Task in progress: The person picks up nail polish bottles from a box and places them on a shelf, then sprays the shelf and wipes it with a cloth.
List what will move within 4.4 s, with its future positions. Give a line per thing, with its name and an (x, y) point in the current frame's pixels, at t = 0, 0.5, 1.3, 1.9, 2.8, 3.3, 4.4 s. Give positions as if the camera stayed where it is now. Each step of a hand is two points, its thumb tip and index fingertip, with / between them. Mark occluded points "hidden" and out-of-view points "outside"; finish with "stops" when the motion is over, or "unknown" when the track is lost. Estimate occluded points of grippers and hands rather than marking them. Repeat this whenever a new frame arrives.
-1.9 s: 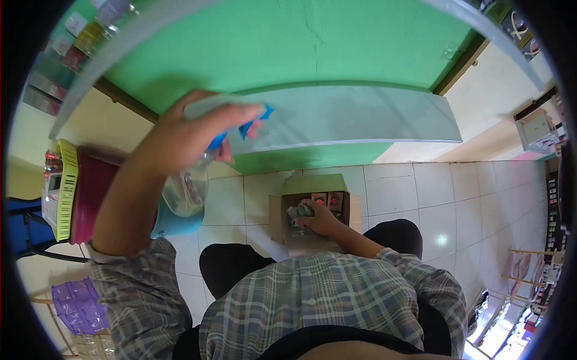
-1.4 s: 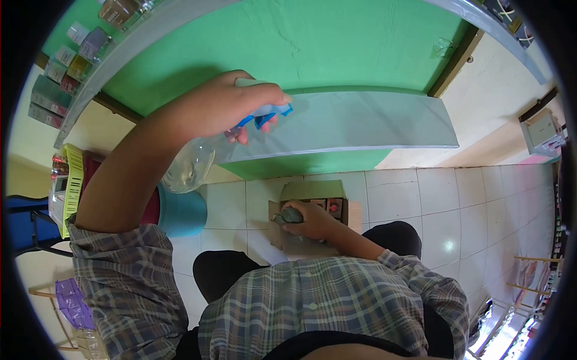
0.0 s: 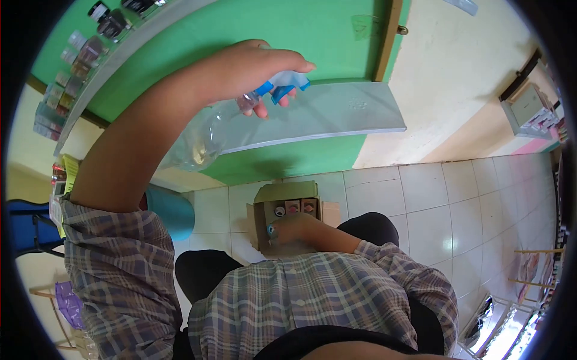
clear spray bottle with blue trigger: (224, 122) (130, 178) (108, 206) (119, 195) (195, 218) (204, 229) (199, 225)
gray cleaning cloth: (275, 234) (270, 232) (228, 223) (228, 225) (245, 209) (233, 206) (142, 138)
left hand: (312, 66)/(289, 91) (150, 112)/(169, 121) (104, 153)/(115, 163) (124, 132)/(137, 146) (198, 217)/(195, 211) (205, 230)/(199, 219) (136, 142)/(131, 135)
right hand: (276, 246)/(281, 235) (272, 240)/(269, 225) (220, 226)/(217, 208) (234, 224)/(227, 202) (255, 220)/(242, 188) (238, 212)/(237, 196) (401, 91)/(370, 95)

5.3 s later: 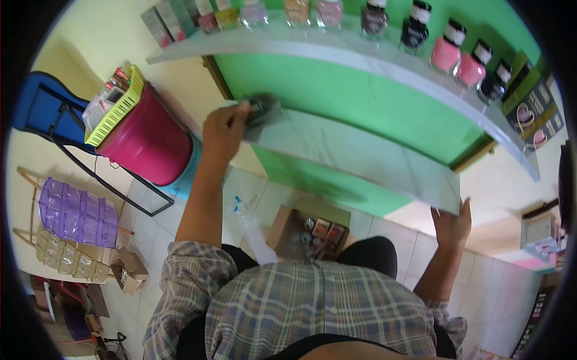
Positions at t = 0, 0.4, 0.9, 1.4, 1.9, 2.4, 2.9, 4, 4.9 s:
gray cleaning cloth: (260, 113) (275, 119) (255, 122) (291, 122) (312, 125) (374, 159) (340, 160) (368, 164) (345, 145)
left hand: (248, 119)/(247, 107) (270, 133)/(280, 110) (239, 127)/(246, 109) (293, 132)/(285, 112) (304, 130)/(308, 117) (373, 165)/(374, 152) (335, 165)/(340, 158) (360, 165)/(363, 162) (347, 146)/(341, 130)
right hand: (468, 197)/(451, 184) (462, 185)/(448, 182) (461, 188)/(449, 182) (465, 192)/(447, 183) (458, 196)/(446, 185) (461, 191)/(445, 181) (469, 212)/(452, 200) (454, 190)/(452, 195) (444, 191)/(455, 186)

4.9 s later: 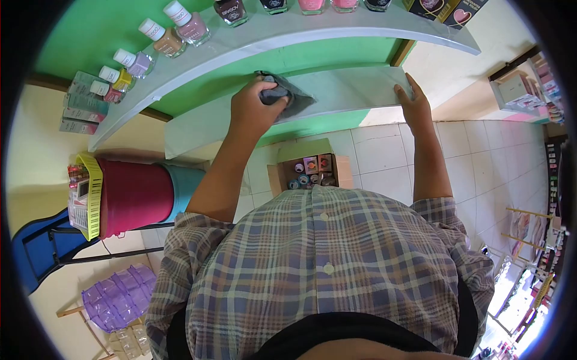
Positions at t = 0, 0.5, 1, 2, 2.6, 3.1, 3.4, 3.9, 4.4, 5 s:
gray cleaning cloth: (282, 96) (273, 97) (247, 107) (257, 101) (282, 91) (288, 98) (287, 99) (269, 96) (279, 100) (259, 110)
left hand: (285, 97)/(272, 86) (274, 97)/(268, 83) (291, 119)/(281, 103) (295, 117)/(287, 99) (276, 109)/(277, 95) (261, 97)/(248, 92) (232, 95)/(228, 94) (213, 99)/(210, 96) (232, 123)/(229, 111) (273, 124)/(260, 103)

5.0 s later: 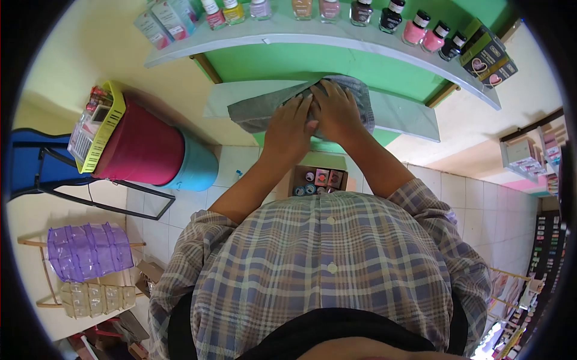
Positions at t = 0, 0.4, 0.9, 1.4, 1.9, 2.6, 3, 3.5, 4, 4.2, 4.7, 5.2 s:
gray cleaning cloth: (302, 103) (278, 102) (294, 101) (302, 112) (301, 98) (323, 95) (329, 99) (325, 95) (322, 100) (320, 105) (295, 92) (253, 88)
left hand: (312, 120)/(307, 97) (292, 109)/(280, 89) (305, 108)/(298, 91) (298, 121)/(297, 102) (310, 112)/(295, 81) (342, 119)/(333, 88) (344, 122)/(331, 88) (349, 133)/(329, 89) (344, 136)/(327, 92) (340, 150)/(323, 102) (322, 129)/(301, 88) (271, 117)/(248, 86)
right hand: (311, 107)/(313, 87) (296, 124)/(301, 95) (309, 125)/(318, 96) (318, 137)/(328, 107) (314, 121)/(324, 89) (346, 123)/(345, 102) (343, 128)/(348, 102) (333, 125)/(343, 91) (328, 127)/(337, 97) (330, 135)/(338, 106) (305, 110)/(311, 87) (249, 110)/(255, 84)

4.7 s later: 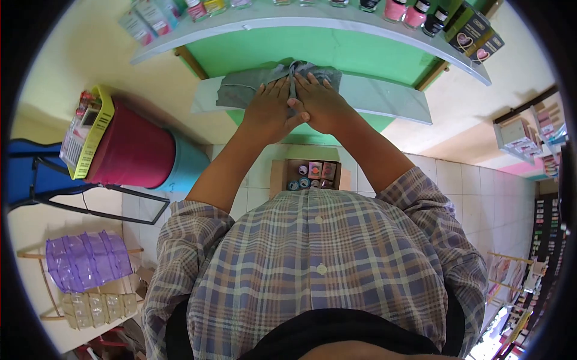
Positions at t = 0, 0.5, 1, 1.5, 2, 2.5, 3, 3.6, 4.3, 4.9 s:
gray cleaning cloth: (279, 85) (237, 84) (268, 84) (293, 92) (265, 85) (327, 87) (331, 88) (353, 90) (384, 97) (370, 96)
left hand: (310, 119)/(286, 80) (257, 111)/(232, 82) (299, 113)/(274, 72) (326, 147)/(304, 93) (294, 114)/(268, 78) (354, 123)/(334, 82) (355, 132)/(336, 84) (378, 137)/(360, 85) (405, 151)/(397, 98) (382, 136)/(368, 84)
right hand: (291, 102)/(296, 79) (234, 105)/(239, 79) (279, 99)/(287, 75) (303, 130)/(315, 96) (271, 108)/(279, 78) (338, 112)/(342, 87) (341, 116)/(349, 89) (370, 115)/(373, 90) (393, 119)/(408, 102) (382, 111)/(393, 93)

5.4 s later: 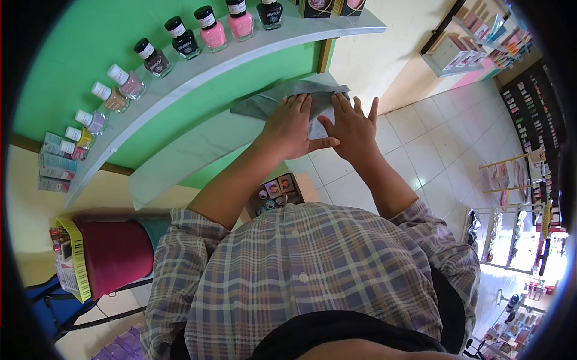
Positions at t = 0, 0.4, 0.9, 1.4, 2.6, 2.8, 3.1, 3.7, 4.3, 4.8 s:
gray cleaning cloth: (293, 103) (290, 95) (293, 97) (278, 113) (214, 136) (199, 160) (218, 150) (204, 142) (230, 127) (197, 164)
left hand: (334, 145)/(305, 95) (339, 134)/(316, 91) (336, 140)/(310, 92) (315, 161)/(292, 108) (249, 164)/(214, 133) (236, 187)/(198, 156) (265, 185)/(225, 144) (234, 146)/(196, 127) (272, 143)/(224, 112) (230, 184)/(185, 157)
right hand: (324, 116)/(338, 95) (317, 94)/(330, 79) (318, 104)/(332, 85) (309, 138)/(319, 114) (222, 154)/(231, 118) (216, 181)/(213, 143) (255, 180)/(251, 140) (216, 146)/(221, 117) (252, 138)/(257, 109) (226, 179)/(215, 151)

